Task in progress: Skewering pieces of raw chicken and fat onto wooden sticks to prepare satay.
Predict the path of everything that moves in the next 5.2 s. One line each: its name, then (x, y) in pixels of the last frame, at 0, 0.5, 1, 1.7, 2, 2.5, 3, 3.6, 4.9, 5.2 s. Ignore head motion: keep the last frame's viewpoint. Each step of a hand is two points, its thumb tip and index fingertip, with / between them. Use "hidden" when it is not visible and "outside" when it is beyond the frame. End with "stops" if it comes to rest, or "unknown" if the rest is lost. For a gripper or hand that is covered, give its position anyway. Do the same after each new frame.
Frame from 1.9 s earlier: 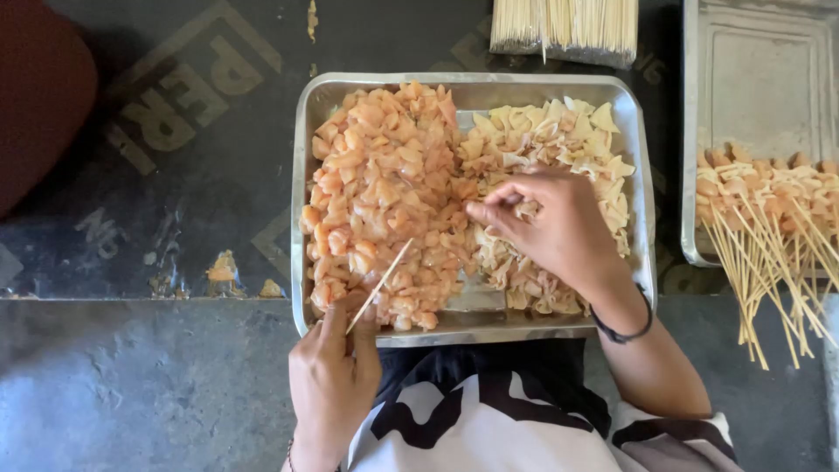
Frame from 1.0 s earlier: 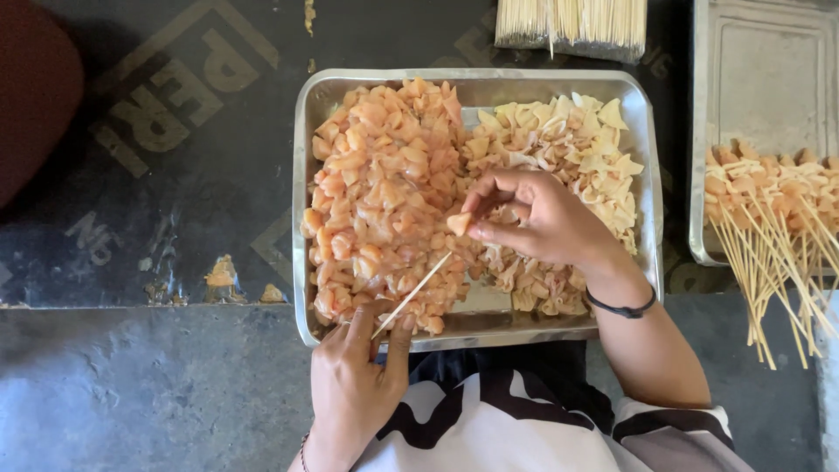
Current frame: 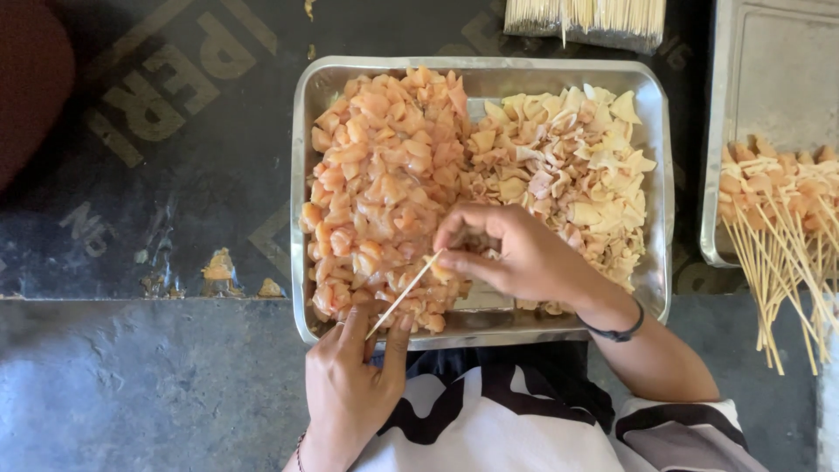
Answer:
wooden skewer: (401, 296) (424, 303) (430, 286) (437, 286) (440, 287) (441, 284) (436, 282) (434, 287) (441, 279) (450, 274)
raw chicken piece: (442, 266) (466, 220) (482, 217) (494, 176) (491, 182) (482, 222) (474, 232) (465, 229) (458, 241) (460, 237)
left hand: (406, 319)/(381, 310) (400, 331)/(398, 319) (399, 323)/(400, 327) (406, 323)/(402, 338) (407, 324)/(403, 337) (408, 324)/(402, 339) (407, 321)/(401, 333) (410, 328)/(406, 342) (422, 318)/(440, 329) (432, 315)/(453, 327)
right hand: (442, 266)/(443, 264) (475, 234)/(460, 218) (487, 230)/(483, 206) (509, 195)/(487, 163) (523, 176)/(487, 149) (491, 227)/(482, 215) (485, 233)/(474, 219) (474, 232)/(466, 225) (491, 230)/(454, 208) (475, 243)/(457, 231)

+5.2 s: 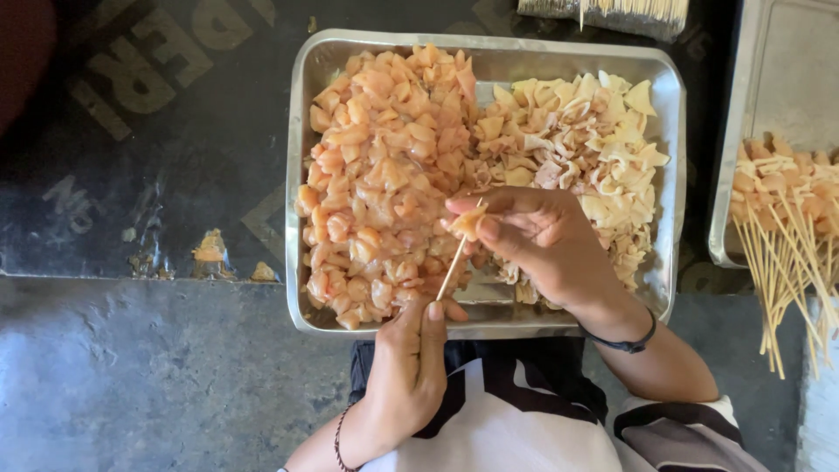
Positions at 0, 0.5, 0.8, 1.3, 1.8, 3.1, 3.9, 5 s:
wooden skewer: (454, 264) (455, 260) (465, 256) (459, 254) (455, 256) (475, 274) (511, 293) (480, 292)
raw chicken piece: (465, 226) (454, 256) (461, 255) (459, 254) (456, 256) (494, 201) (551, 235) (501, 250)
left hand: (434, 305)/(454, 318) (439, 306)/(467, 323) (442, 304)/(476, 320) (442, 307)/(457, 302) (439, 309)/(462, 312) (451, 326)/(465, 359) (469, 343)/(476, 377) (452, 336)/(463, 360)
right hand: (481, 232)/(463, 220) (461, 266)/(437, 240) (481, 253)/(463, 231) (492, 243)/(493, 226) (476, 262)/(479, 252) (498, 223)/(488, 216) (564, 240)/(540, 223) (514, 269)/(487, 250)

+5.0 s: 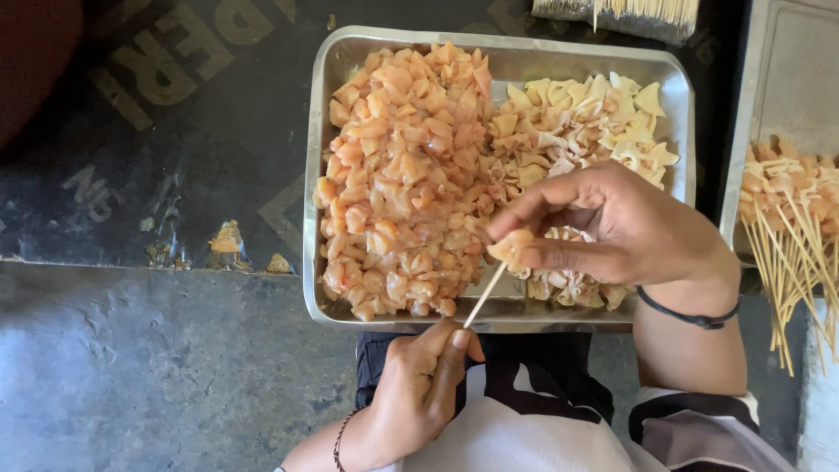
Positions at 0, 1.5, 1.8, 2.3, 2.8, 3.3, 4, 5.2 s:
wooden skewer: (489, 290) (473, 269) (443, 261) (455, 259) (461, 261) (479, 269) (472, 264) (489, 270)
raw chicken piece: (513, 248) (467, 275) (441, 265) (451, 266) (457, 268) (473, 275) (464, 275) (479, 283)
pale strip of chicken fat: hidden hidden hidden (546, 141) (543, 149) (530, 184) (510, 203) (519, 216)
left hand: (461, 333)/(472, 358) (457, 317)/(474, 330) (434, 315)/(453, 317) (438, 315)/(453, 317) (441, 317)/(455, 323) (453, 323)/(467, 329) (446, 322)/(456, 332) (458, 327)/(467, 336)
right hand: (527, 266)/(500, 247) (479, 272)/(464, 262) (553, 195)/(553, 181) (541, 143)/(552, 127) (569, 164)/(558, 161) (544, 193)/(533, 177) (514, 216)/(517, 207) (514, 233)/(522, 198)

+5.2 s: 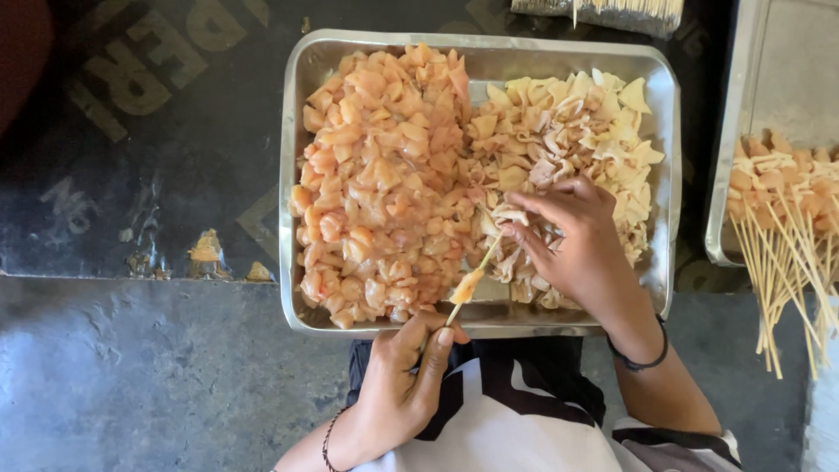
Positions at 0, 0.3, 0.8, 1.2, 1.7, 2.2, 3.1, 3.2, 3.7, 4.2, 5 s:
wooden skewer: (477, 273) (477, 273) (472, 276) (469, 277) (477, 282) (504, 294) (503, 296) (501, 295) (486, 289) (470, 281) (469, 283)
raw chicken piece: (467, 286) (467, 288) (462, 289) (459, 289) (467, 294) (490, 307) (494, 304) (492, 303) (480, 296) (464, 287) (463, 291)
pale strip of chicken fat: (509, 216) (514, 227) (499, 227) (495, 237) (520, 237) (541, 250) (538, 263) (534, 263) (516, 252) (500, 252) (496, 250)
left hand: (446, 331)/(455, 340) (446, 333)/(453, 342) (442, 333)/(450, 345) (440, 334)/(450, 344) (444, 338)/(454, 347) (459, 346)/(468, 353) (460, 346)/(471, 343) (458, 345)/(469, 342) (449, 342)/(463, 337) (440, 332)/(454, 328) (442, 336)/(458, 335)
right hand: (503, 233)/(511, 199) (516, 248)/(511, 233) (505, 249)/(484, 247) (492, 244)/(483, 235) (515, 259)/(516, 238) (560, 262)/(545, 240) (552, 279)/(536, 260) (546, 281)/(532, 261) (532, 275)/(519, 249) (492, 278)/(480, 243) (498, 240)/(509, 238)

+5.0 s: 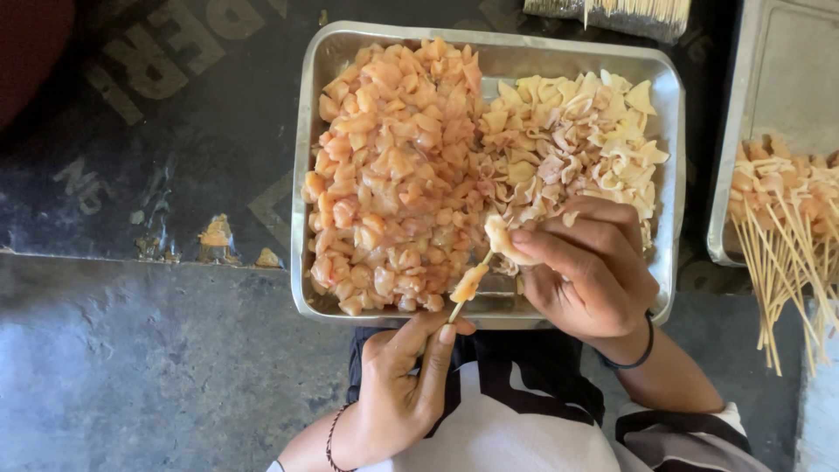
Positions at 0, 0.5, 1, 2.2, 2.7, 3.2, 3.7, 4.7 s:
wooden skewer: (476, 275) (474, 275) (488, 283) (525, 332) (524, 332) (480, 294) (496, 296) (483, 292)
raw chicken piece: (469, 283) (469, 280) (482, 290) (516, 333) (514, 335) (472, 302) (486, 305) (476, 298)
pale strip of chicken fat: (506, 241) (510, 238) (521, 243) (578, 298) (561, 312) (503, 244) (552, 235) (532, 274)
left hand: (448, 327)/(464, 327) (448, 323)/(463, 322) (454, 332)/(470, 327) (471, 364)/(486, 354) (471, 364)/(484, 358) (446, 338)/(463, 335) (460, 343)/(474, 340) (452, 341)/(468, 344)
right hand: (507, 231)/(520, 229) (506, 244)/(522, 226) (539, 243)/(536, 222) (601, 295)/(555, 302) (572, 306)/(527, 312) (552, 252)/(531, 267) (564, 260)/(552, 248) (518, 258)/(524, 236)

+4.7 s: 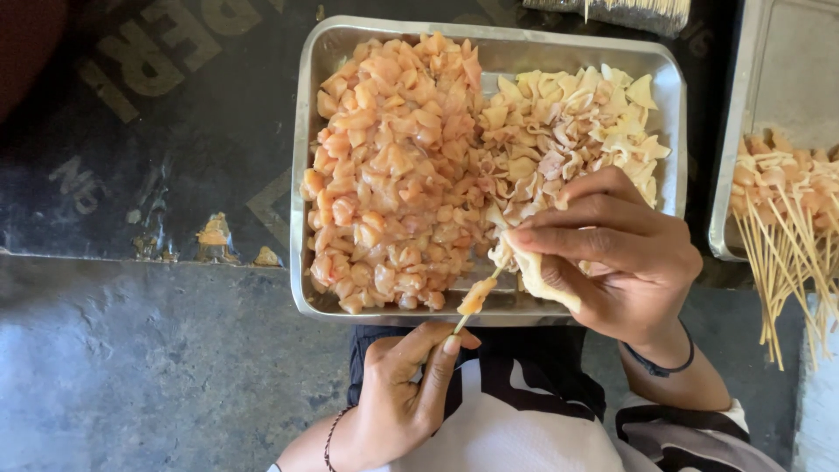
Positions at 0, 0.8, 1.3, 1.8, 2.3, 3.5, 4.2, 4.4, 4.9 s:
wooden skewer: (484, 288) (483, 288) (490, 298) (492, 301) (501, 317) (488, 305) (484, 300) stops
raw chicken piece: (477, 295) (475, 296) (483, 305) (485, 308) (494, 321) (481, 313) (478, 308) stops
pale strip of chicken fat: (534, 270) (538, 244) (535, 238) (534, 245) (534, 265) (525, 262) (520, 257) (518, 253) (505, 260)
left hand: (453, 338)/(469, 341) (452, 339)/(469, 341) (458, 344)/(473, 343) (456, 347)/(472, 345) (465, 355)/(478, 354) (457, 348)/(472, 349) (455, 346)/(469, 344) (458, 345)/(473, 344) (460, 341)/(475, 340)
right hand: (519, 253)/(526, 231) (532, 262)/(539, 242) (551, 249)/(549, 217) (570, 240)/(535, 238) (548, 258)/(530, 252) (542, 277)/(532, 261) (541, 250)/(524, 253) (539, 247)/(524, 251) (511, 252)/(506, 252)

